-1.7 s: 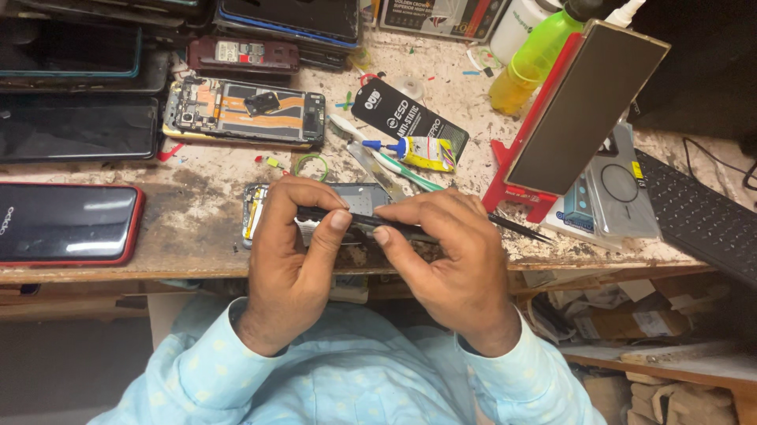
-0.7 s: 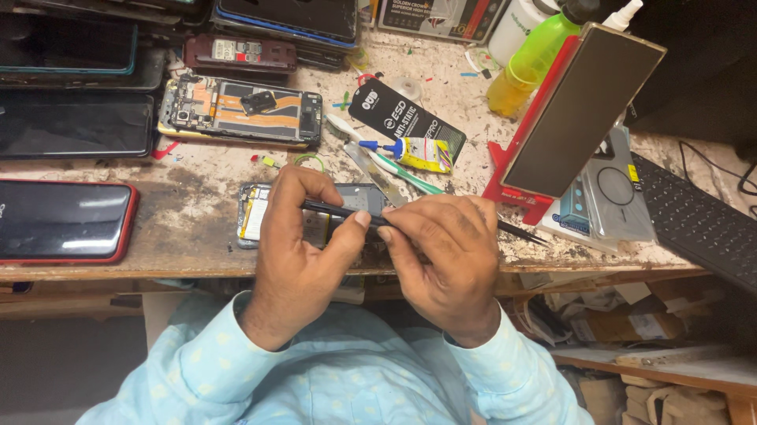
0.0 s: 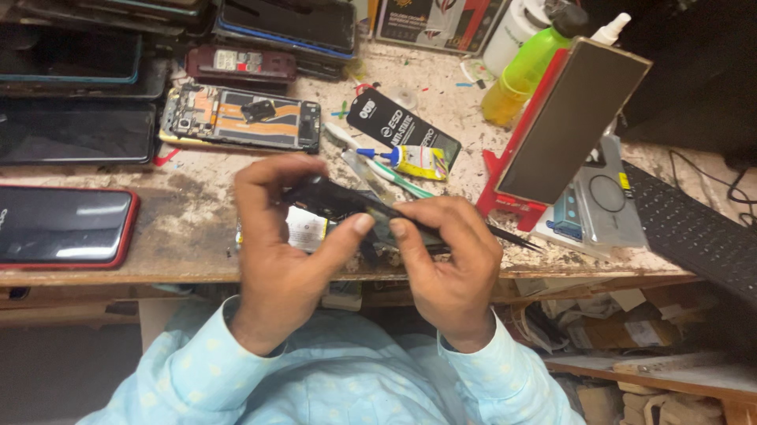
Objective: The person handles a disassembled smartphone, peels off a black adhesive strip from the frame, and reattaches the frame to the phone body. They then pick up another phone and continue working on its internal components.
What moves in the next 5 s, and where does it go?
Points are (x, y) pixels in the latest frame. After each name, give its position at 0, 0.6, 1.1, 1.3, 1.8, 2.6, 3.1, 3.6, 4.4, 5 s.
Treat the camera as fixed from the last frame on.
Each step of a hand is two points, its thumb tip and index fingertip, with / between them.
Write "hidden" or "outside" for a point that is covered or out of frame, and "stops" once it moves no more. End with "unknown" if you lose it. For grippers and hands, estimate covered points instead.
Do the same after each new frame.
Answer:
opened phone body with white battery: (369, 216) (335, 209) (335, 202) (340, 198) (345, 190) (347, 184) (344, 187) (338, 191) (351, 187) (374, 171)
black plastic phone frame: (369, 214) (334, 206) (334, 200) (339, 196) (341, 191) (340, 187) (339, 186) (330, 191) (302, 202) (275, 216)
left hand: (358, 219)/(303, 172) (332, 212)/(296, 153) (334, 203)/(295, 145) (341, 201)/(301, 141) (342, 193)/(313, 147) (343, 186)/(300, 139) (334, 183)/(297, 140) (305, 178)/(297, 131) (300, 187)/(296, 133) (205, 180)/(255, 152)
right hand: (397, 221)/(404, 209) (368, 233)/(384, 214) (370, 234)/(378, 216) (378, 228)/(382, 212) (370, 229)/(372, 211) (367, 214)/(370, 195) (373, 205)/(383, 174) (380, 215)/(376, 184) (375, 214)/(373, 185) (396, 198)/(401, 165)

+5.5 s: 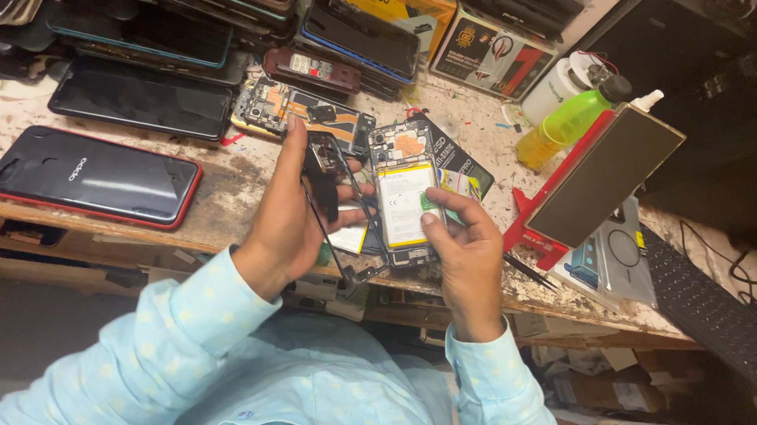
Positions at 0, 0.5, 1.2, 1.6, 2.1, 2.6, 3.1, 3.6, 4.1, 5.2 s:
opened phone body with white battery: (406, 195) (411, 194) (405, 209) stops
black plastic phone frame: (343, 203) (340, 194) (345, 200) (348, 202) (347, 200) (348, 201) (347, 199) (349, 200) (347, 199) (327, 186)
left hand: (287, 122)/(349, 141) (276, 100)/(356, 135) (312, 104)/(366, 142) (322, 103)/(370, 148) (331, 108)/(370, 154) (329, 110)/(371, 152) (326, 108)/(371, 149) (329, 108)/(370, 148) (329, 109)/(370, 151) (217, 108)/(328, 83)
right hand: (427, 218)/(433, 192) (427, 217)/(433, 192) (421, 229)/(428, 207) (412, 190)/(412, 182) (393, 189)/(389, 178) (394, 190)/(384, 179) (397, 186)/(391, 178) (391, 195)/(385, 183) (387, 192)/(387, 183) (421, 203)/(428, 189)

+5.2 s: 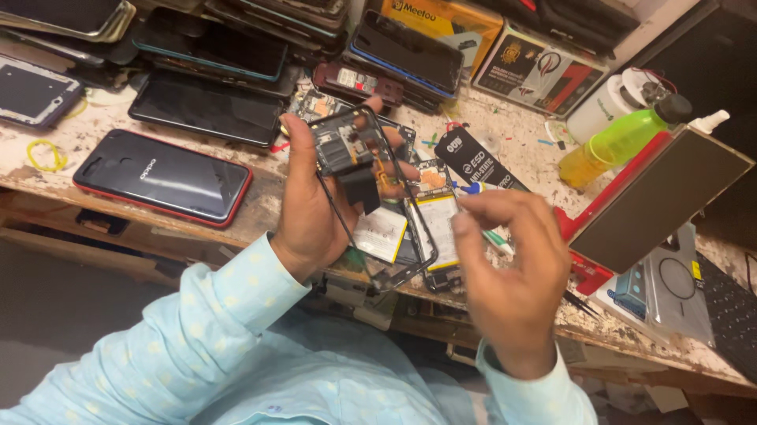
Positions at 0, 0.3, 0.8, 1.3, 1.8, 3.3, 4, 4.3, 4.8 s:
black plastic phone frame: (371, 196) (382, 200) (385, 210) (381, 212) (385, 222) (404, 292) (408, 304) stops
left hand: (280, 119)/(379, 100) (296, 155)/(359, 94) (303, 196)/(327, 115) (298, 197)/(321, 121) (315, 131)/(401, 132) (394, 254)/(403, 266) (396, 264)/(411, 280) (395, 267)/(410, 283) (402, 265)/(414, 282)
right hand: (462, 219)/(472, 205) (373, 260)/(386, 226) (377, 250)/(382, 233) (377, 263)/(384, 237) (453, 246)/(461, 230) (473, 247)/(480, 228) (433, 283)/(419, 269) stops

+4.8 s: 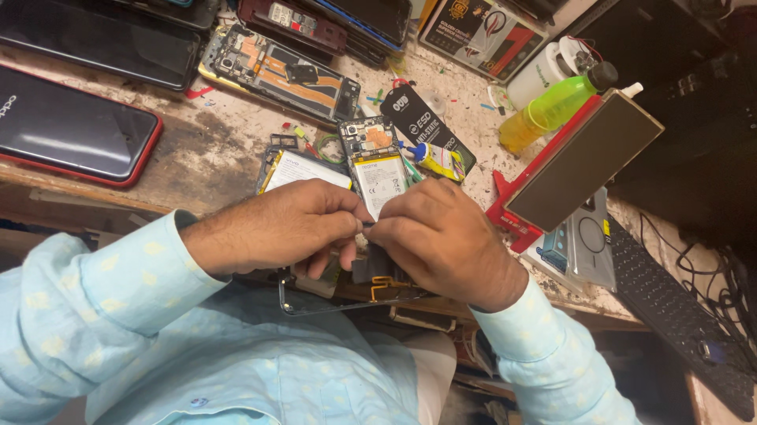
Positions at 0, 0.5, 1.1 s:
black plastic phone frame: (367, 266) (372, 261) (381, 260)
small black adhesive strip: hidden (391, 219) (435, 202)
right hand: (383, 241)/(376, 230) (416, 206)/(413, 195) (447, 204)/(457, 194)

